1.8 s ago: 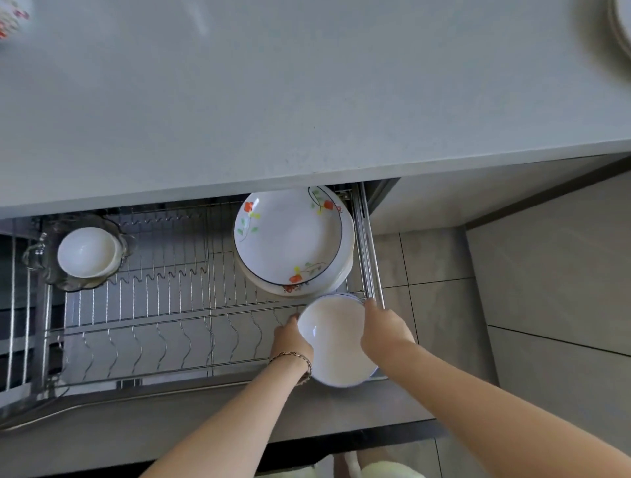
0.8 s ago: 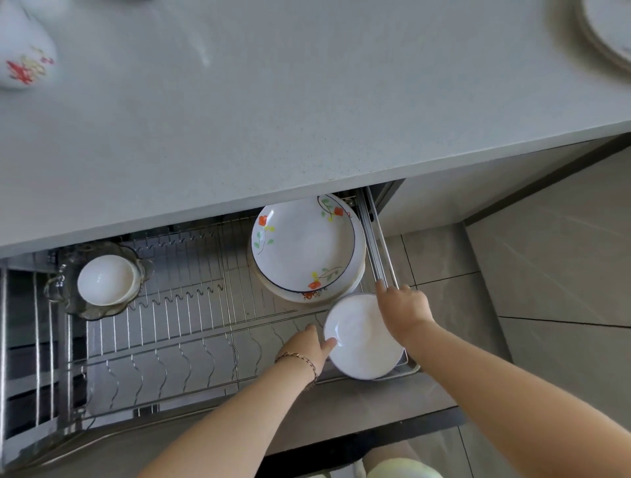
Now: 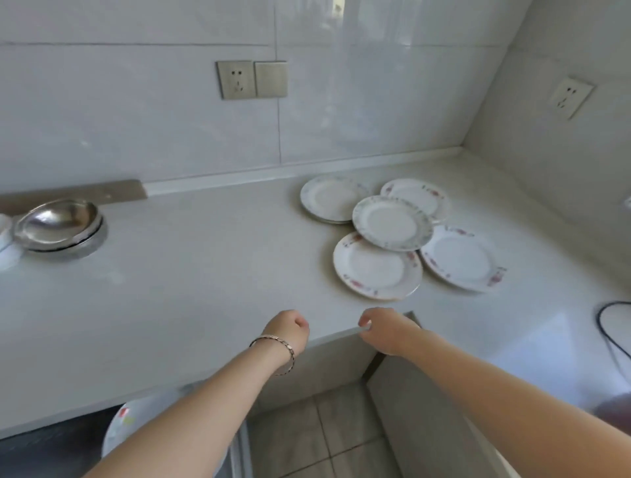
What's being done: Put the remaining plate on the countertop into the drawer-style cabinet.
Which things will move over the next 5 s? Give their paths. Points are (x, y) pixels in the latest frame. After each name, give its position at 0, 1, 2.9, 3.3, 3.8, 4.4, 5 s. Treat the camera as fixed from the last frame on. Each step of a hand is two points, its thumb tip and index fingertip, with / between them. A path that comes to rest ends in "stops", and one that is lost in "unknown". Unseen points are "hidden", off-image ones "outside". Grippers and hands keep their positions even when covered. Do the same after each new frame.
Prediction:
plate with green floral rim: (392, 223) (389, 237) outside outside outside outside outside
left hand: (301, 325)/(310, 333) (370, 233)/(368, 233) outside outside outside outside (208, 301)/(215, 305)
right hand: (367, 327)/(360, 321) (426, 223)/(432, 218) (100, 468)/(92, 473) (96, 466)/(79, 473) (95, 466)/(79, 470) (104, 464)/(102, 467) (241, 288)/(237, 293)

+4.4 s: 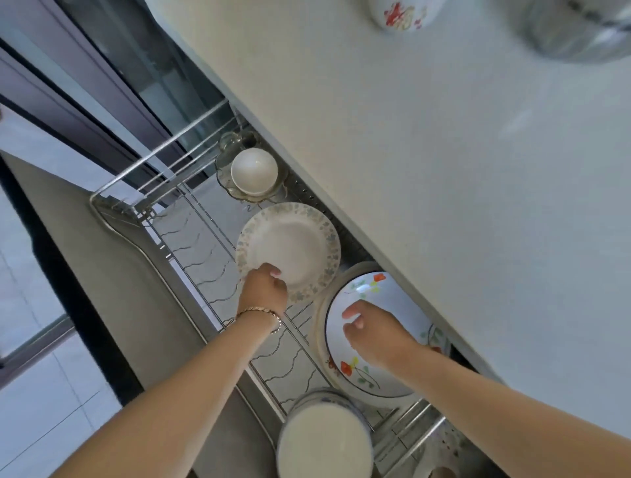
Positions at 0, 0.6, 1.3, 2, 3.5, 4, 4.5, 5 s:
white plate with pink flowers: outside outside outside outside (273, 239) (275, 233) (274, 238) (272, 242)
left hand: (271, 279)/(279, 271) outside outside outside (244, 226)/(248, 224) (247, 227)/(253, 223) (240, 244)/(249, 229) (246, 225)/(240, 225)
right hand: (348, 322)/(340, 312) outside outside outside (324, 267)/(341, 268) (318, 263)/(344, 265) (316, 264)/(345, 269) (314, 267)/(336, 264)

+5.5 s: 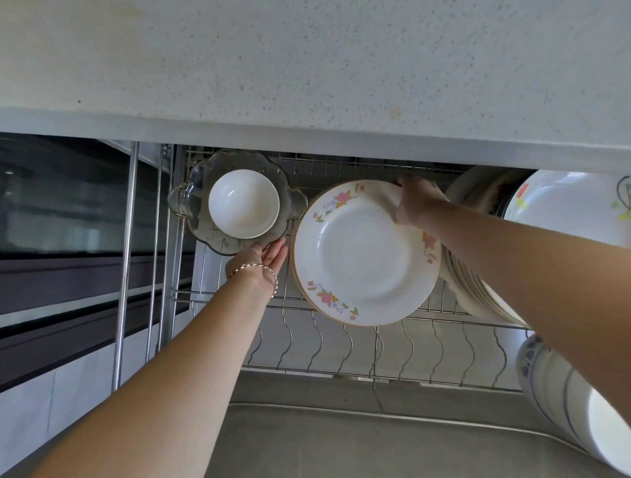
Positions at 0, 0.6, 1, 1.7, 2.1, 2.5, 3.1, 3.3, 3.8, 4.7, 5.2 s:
white plate with pink flowers: (366, 252) (367, 253) (373, 256) (364, 226) stops
white plate with pink flowers: hidden hidden hidden outside outside outside outside outside hidden outside (392, 335)
left hand: (263, 247)/(273, 241) (280, 224)/(294, 213) (296, 262)/(305, 263) outside unknown
right hand: (397, 212)/(396, 182) (400, 230)/(408, 185) (437, 240)/(430, 199) unknown

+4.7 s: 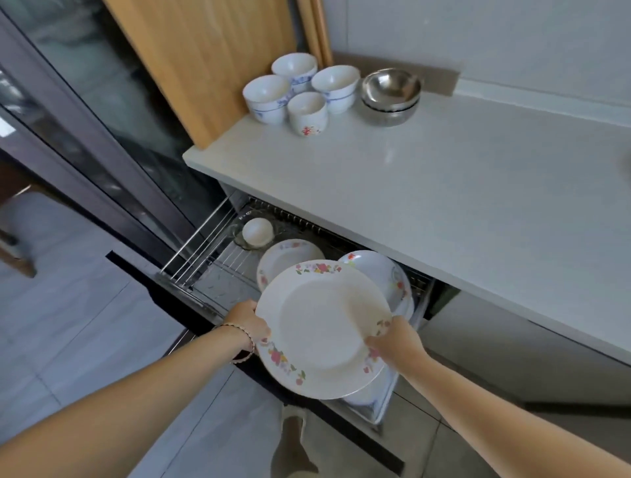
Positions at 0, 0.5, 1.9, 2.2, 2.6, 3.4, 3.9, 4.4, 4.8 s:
white plate with pink flowers: (323, 328) (271, 281) (289, 269) (290, 263) stops
left hand: (263, 328)/(267, 318) (233, 273)/(241, 267) (259, 268)/(252, 266) (301, 271)/(299, 272) (483, 297)/(481, 308) outside outside outside outside
right hand: (373, 338)/(380, 335) (294, 295)/(306, 293) (297, 293)/(308, 295) (318, 292)/(319, 294) (575, 359)/(569, 339) outside outside outside outside

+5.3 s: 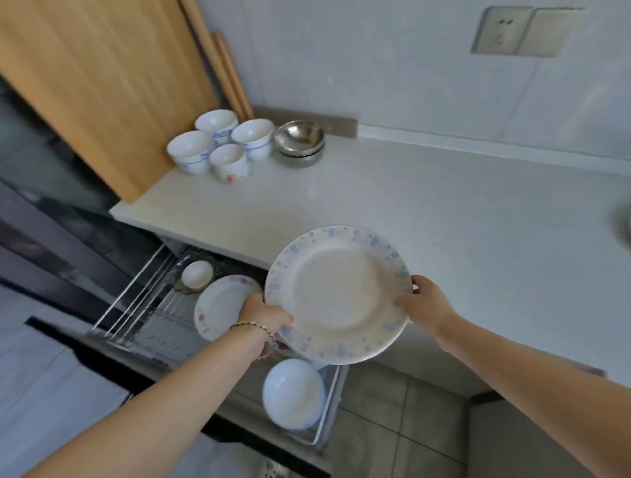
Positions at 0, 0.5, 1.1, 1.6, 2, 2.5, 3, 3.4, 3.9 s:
stack of plates with blue floral rims: (338, 294) (202, 315) (222, 312) (231, 307) (229, 304) (228, 298) stops
left hand: (293, 321)/(286, 307) (162, 339)/(163, 328) (192, 320)/(190, 315) (209, 305)/(203, 301) (200, 317)/(195, 318) (289, 304)/(291, 313) (570, 289)/(579, 300) outside outside
right hand: (400, 303)/(393, 287) (241, 323)/(240, 310) (243, 326)/(252, 319) (237, 334)/(251, 326) (237, 336)/(245, 338) (340, 341)/(337, 347) outside outside outside

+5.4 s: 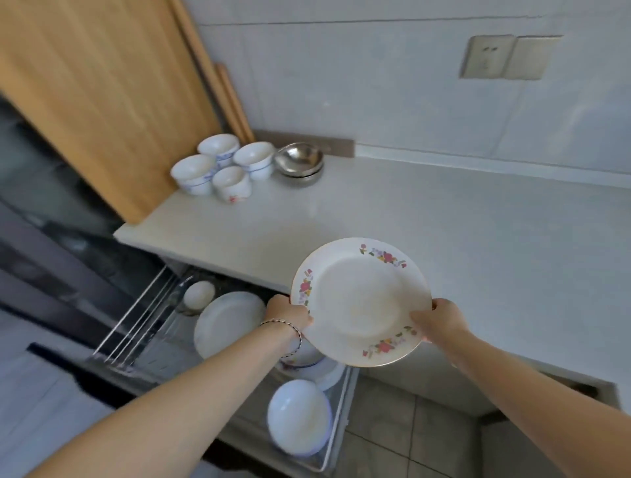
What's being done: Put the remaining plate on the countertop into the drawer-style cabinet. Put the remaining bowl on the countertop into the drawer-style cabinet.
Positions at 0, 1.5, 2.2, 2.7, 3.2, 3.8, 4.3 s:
white plate with pink flowers: (361, 302) (224, 323) (189, 294) stops
stack of small white bowls with red motif: (232, 183) (232, 183) (232, 183) (233, 184) (204, 273) (210, 391) (216, 394)
left hand: (307, 322)/(308, 314) (196, 328)/(198, 321) (186, 253)/(187, 253) (224, 184)/(229, 185) (194, 273)/(207, 252) (183, 368)/(190, 366) (168, 357)/(176, 358)
right hand: (418, 315)/(414, 314) (245, 349)/(259, 349) (196, 266)/(187, 261) (233, 189)/(248, 189) (210, 287)/(217, 263) (227, 391)/(238, 377) (230, 396)/(244, 386)

